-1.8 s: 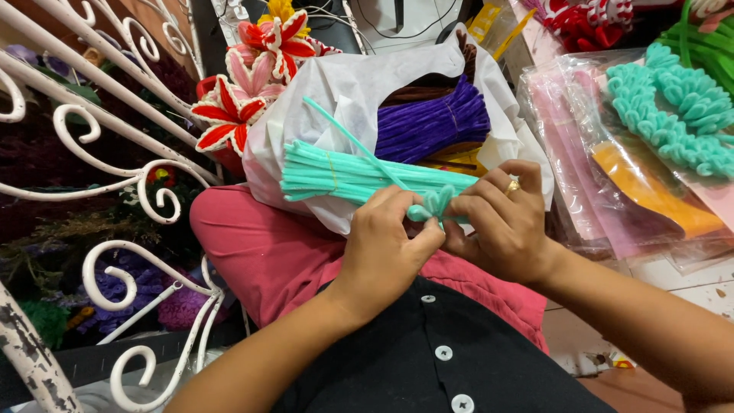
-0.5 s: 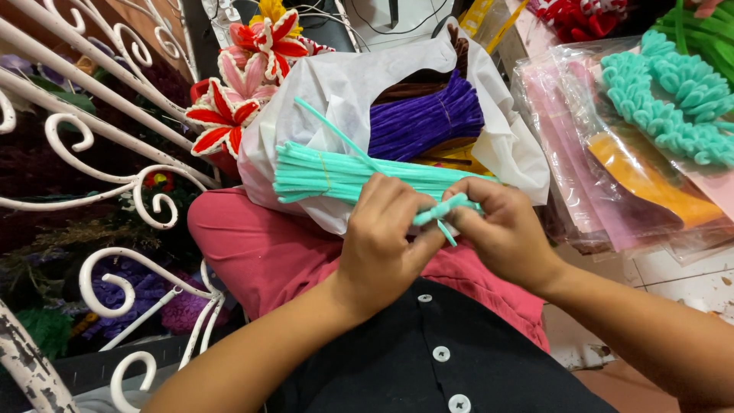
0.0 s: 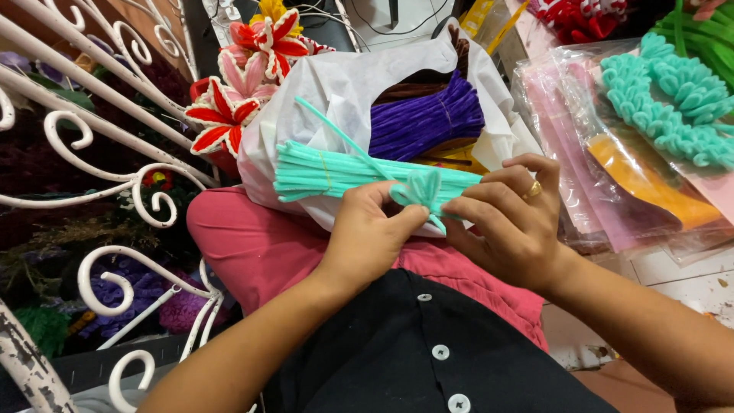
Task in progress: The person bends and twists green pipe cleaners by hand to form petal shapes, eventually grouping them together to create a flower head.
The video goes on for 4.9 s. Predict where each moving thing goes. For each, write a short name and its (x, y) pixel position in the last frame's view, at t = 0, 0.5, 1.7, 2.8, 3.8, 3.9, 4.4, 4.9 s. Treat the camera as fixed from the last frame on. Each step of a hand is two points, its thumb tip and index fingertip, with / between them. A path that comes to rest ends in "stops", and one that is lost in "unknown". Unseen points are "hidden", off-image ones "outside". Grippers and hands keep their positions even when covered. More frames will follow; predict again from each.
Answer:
left hand: (423, 207)/(418, 219) (417, 195)/(411, 197) (429, 197)/(421, 202) (426, 204)/(415, 210) (419, 211)/(410, 214) (418, 212)/(410, 212) (426, 208)/(421, 202) (426, 210)/(419, 212)
right hand: (443, 202)/(447, 204) (439, 195)/(435, 194) (448, 186)/(444, 181) (426, 174)/(423, 191) (407, 187)/(411, 204) (414, 181)/(411, 190) (441, 190)/(432, 189) (442, 190)/(439, 204)

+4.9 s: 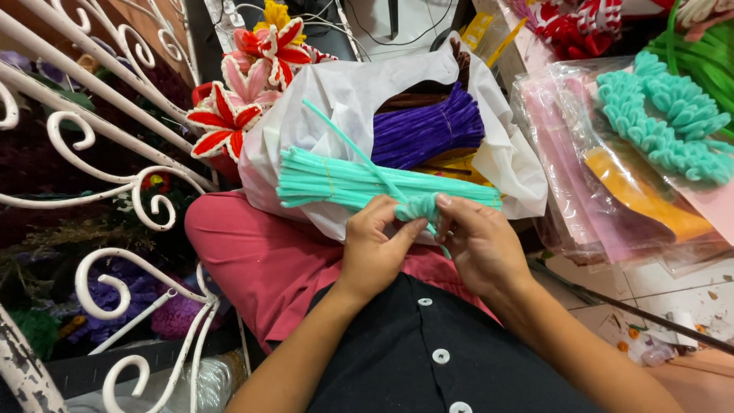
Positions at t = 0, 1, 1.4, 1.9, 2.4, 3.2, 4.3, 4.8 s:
mint green looped pipe cleaner petal: (419, 208) (427, 209) (446, 211) outside outside outside (717, 122) (717, 122)
single mint green pipe cleaner: (377, 173) (377, 173) (377, 173) (377, 173) (377, 173) (377, 173) (377, 173) (361, 203)
left hand: (426, 218)/(419, 220) (422, 201)/(418, 191) (369, 181)/(362, 182) (202, 219)/(206, 222) (217, 223)/(219, 227) (227, 224)/(228, 226) (324, 229)/(322, 223) (295, 162)/(311, 157)
right hand: (442, 199)/(438, 212) (426, 223)/(426, 217) (464, 219)/(467, 219) outside outside outside (540, 217)/(525, 193) (469, 272)/(456, 272)

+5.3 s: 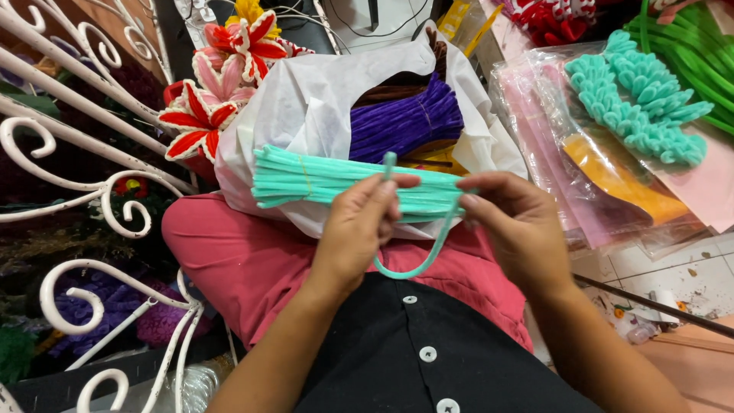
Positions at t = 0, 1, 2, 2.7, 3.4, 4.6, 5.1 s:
single mint green pipe cleaner: (404, 275) (422, 191) (448, 179) (482, 173) (485, 180) (387, 184) (406, 206)
left hand: (390, 181)/(410, 174) (423, 201)/(434, 228) (413, 216)/(406, 242) (424, 215)/(447, 228) (443, 247)/(448, 245) (395, 202)/(392, 189) (402, 208)/(400, 198)
right hand: (461, 202)/(464, 180) (425, 188)/(421, 173) (492, 121)/(491, 125) (550, 108)/(552, 101) (543, 116)/(542, 110) (488, 167)/(505, 139) (426, 221)/(428, 215)

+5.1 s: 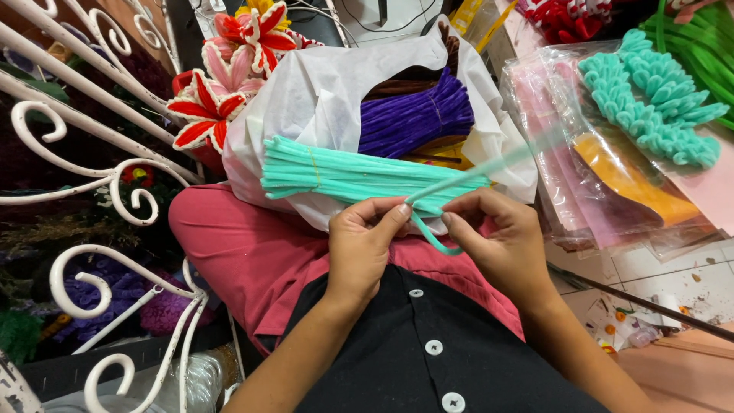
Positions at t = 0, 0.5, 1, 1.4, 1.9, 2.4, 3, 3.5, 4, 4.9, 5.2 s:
single mint green pipe cleaner: (415, 204) (424, 213) (414, 201) (411, 198) (410, 200) (404, 199) (413, 200) (428, 216) (433, 222) stops
left hand: (410, 207)/(408, 196) (416, 208)/(420, 197) (400, 198)/(400, 200) (395, 193)/(393, 201) (402, 203)/(400, 212) (396, 203)/(397, 205) (413, 205)/(415, 209) (424, 213)/(424, 214) (430, 221)/(434, 222) (424, 226)/(424, 219) (426, 228)/(427, 226)
right hand: (434, 219)/(436, 214) (437, 224)/(440, 219) (428, 239)/(432, 199) (438, 231)/(439, 199) (452, 217)/(452, 202) (462, 209)/(459, 202) (466, 183)/(462, 177) (435, 224)/(435, 209) (440, 227)/(461, 215) (434, 243)/(447, 209) (444, 219)/(439, 224)

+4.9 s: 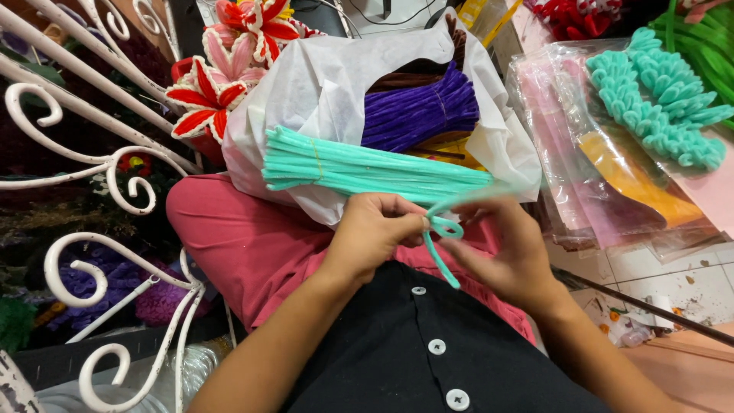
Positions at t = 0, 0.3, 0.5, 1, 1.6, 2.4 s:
single mint green pipe cleaner: (436, 220) (437, 218) (440, 216) (440, 216) (449, 215) (436, 202)
right hand: (438, 240)/(453, 206) (450, 217)/(445, 222) (449, 214)/(450, 221) (440, 222)/(445, 205) (452, 219)/(443, 218) (460, 200)/(451, 208)

